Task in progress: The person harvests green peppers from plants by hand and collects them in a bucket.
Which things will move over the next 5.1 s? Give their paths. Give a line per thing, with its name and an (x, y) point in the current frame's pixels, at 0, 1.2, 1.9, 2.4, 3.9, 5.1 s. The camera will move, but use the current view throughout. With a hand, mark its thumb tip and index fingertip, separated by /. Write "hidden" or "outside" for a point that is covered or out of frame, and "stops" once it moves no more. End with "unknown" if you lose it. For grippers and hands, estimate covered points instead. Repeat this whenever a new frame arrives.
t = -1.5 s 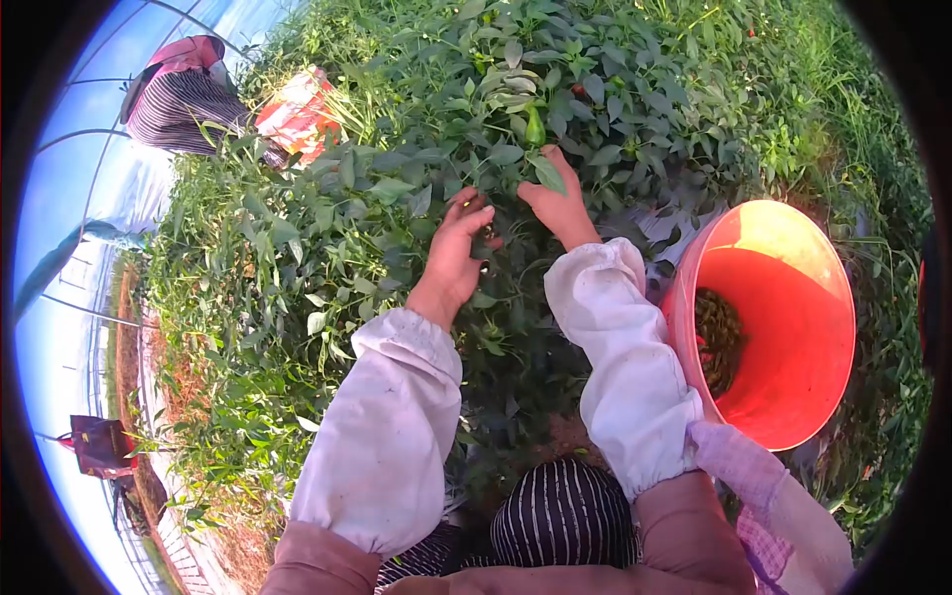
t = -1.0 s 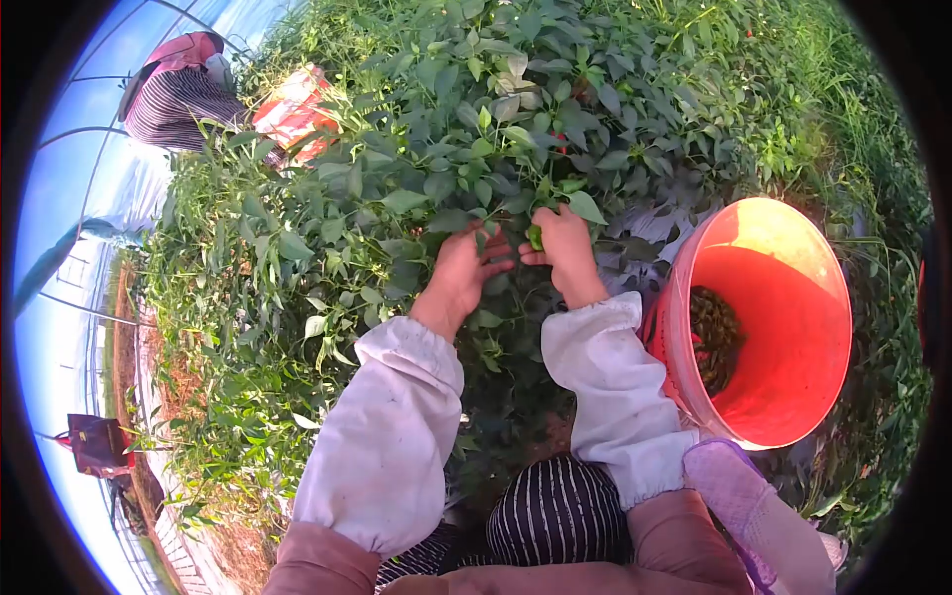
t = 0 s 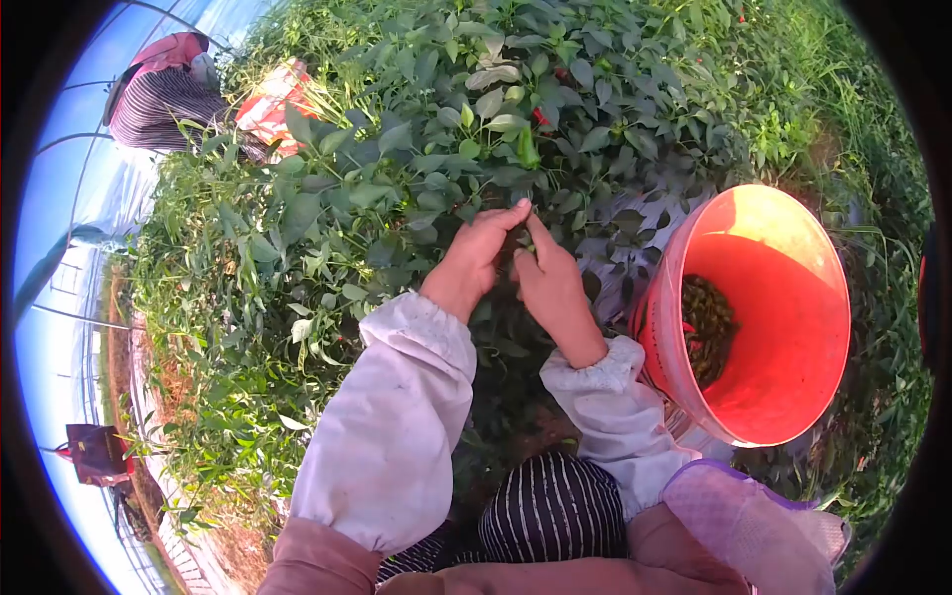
green pepper: (527, 146) hidden hidden (524, 245) (757, 340) hidden
left hand: (525, 202)/(535, 215) (431, 178)/(429, 165) (443, 204)/(445, 187) (494, 221)/(507, 197) (471, 343)/(470, 336) (473, 260)/(464, 232)
right hand: (521, 255)/(530, 218) (710, 246)/(742, 218) (488, 198)/(488, 186) (526, 216)/(501, 234) (780, 305)/(799, 276) (557, 196)/(544, 181)

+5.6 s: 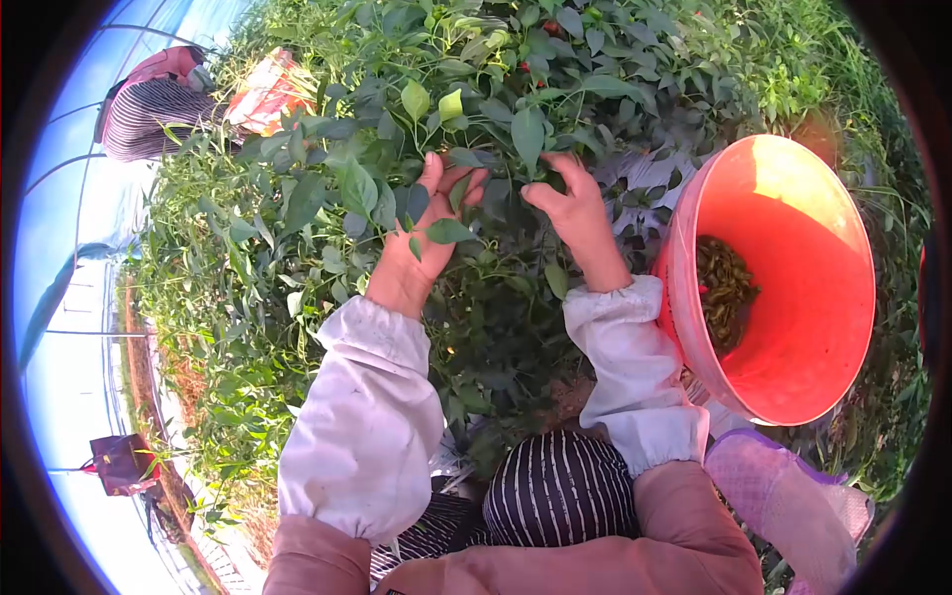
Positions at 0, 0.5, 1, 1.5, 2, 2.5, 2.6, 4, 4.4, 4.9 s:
handful of green peppers: hidden (540, 197) (563, 225) (570, 236) (567, 236) (564, 236) (568, 239) (781, 309) hidden hidden
left hand: (429, 152)/(458, 155) (450, 151)/(477, 163) (477, 163)/(491, 169) (447, 134)/(474, 147) (454, 135)/(485, 148) (483, 164)/(508, 184) (486, 165)/(512, 185) (407, 128)/(447, 137) (389, 93)/(427, 100) (396, 107)/(435, 116)
right hand: (536, 183)/(535, 157) (534, 167)/(525, 178) (561, 189)/(531, 206) (563, 210)/(550, 195) (522, 164)/(548, 132) (557, 189)/(548, 203) (563, 194)/(549, 210) (747, 305)/(809, 246) (570, 178)/(571, 163) (519, 154)/(519, 151)

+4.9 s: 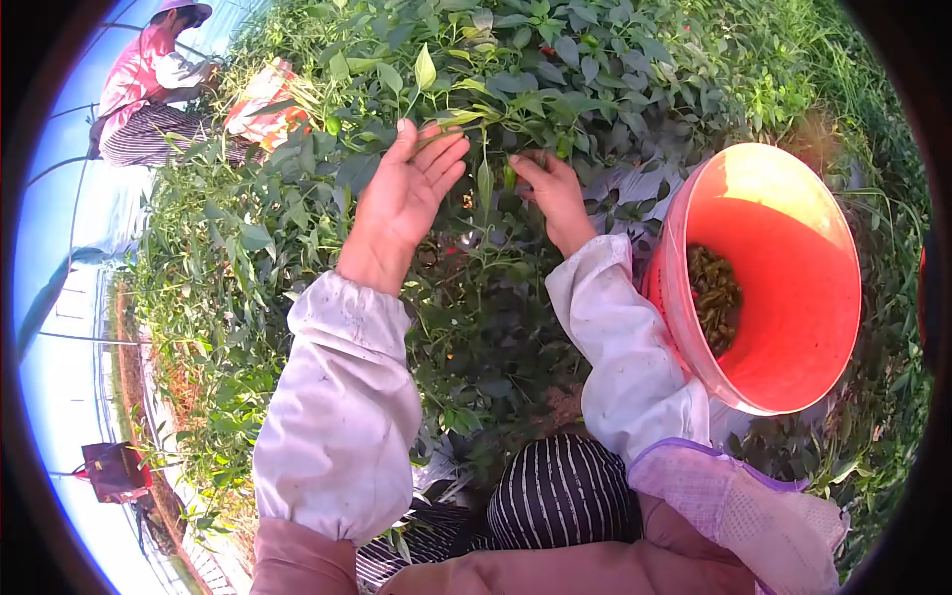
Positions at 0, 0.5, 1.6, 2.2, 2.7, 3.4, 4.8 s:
left hand: (403, 120)/(439, 129) (402, 221)/(397, 183) (401, 393)/(387, 368) (299, 264)/(303, 249) (392, 211)/(403, 206) (366, 280)/(380, 269) (456, 153)/(458, 156)
right hand: (516, 167)/(516, 164) (524, 169)/(513, 174) (384, 171)/(379, 172) (440, 165)/(435, 159) (469, 183)/(466, 182) (442, 198)/(434, 196) (555, 98)/(552, 101)

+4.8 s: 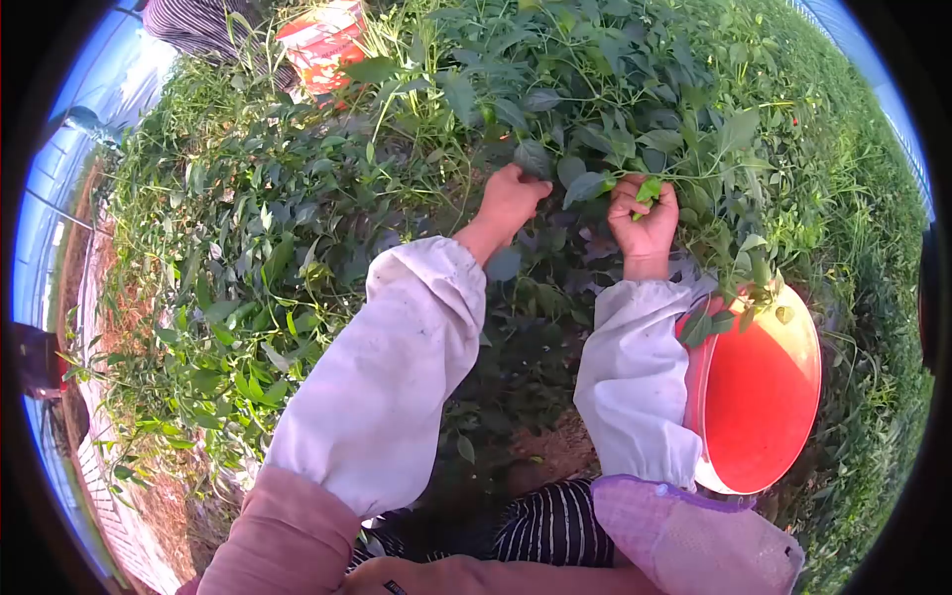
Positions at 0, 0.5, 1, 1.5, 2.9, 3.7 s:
handful of green peppers: (644, 195) (621, 204) (625, 215) (604, 214) (632, 231) (607, 204)
green pepper: hidden (515, 195) (514, 202) (549, 244) hidden (499, 230)
left hand: (548, 186)/(543, 187) (537, 173)/(537, 184) (540, 182)/(545, 178) (569, 216)/(576, 225) (497, 179)/(501, 189) (506, 202)/(512, 212)
right hand: (659, 183)/(654, 184) (619, 172)/(602, 177) (629, 182)/(616, 174) (610, 185)/(598, 187) (622, 195)/(618, 203) (599, 191)/(575, 166)

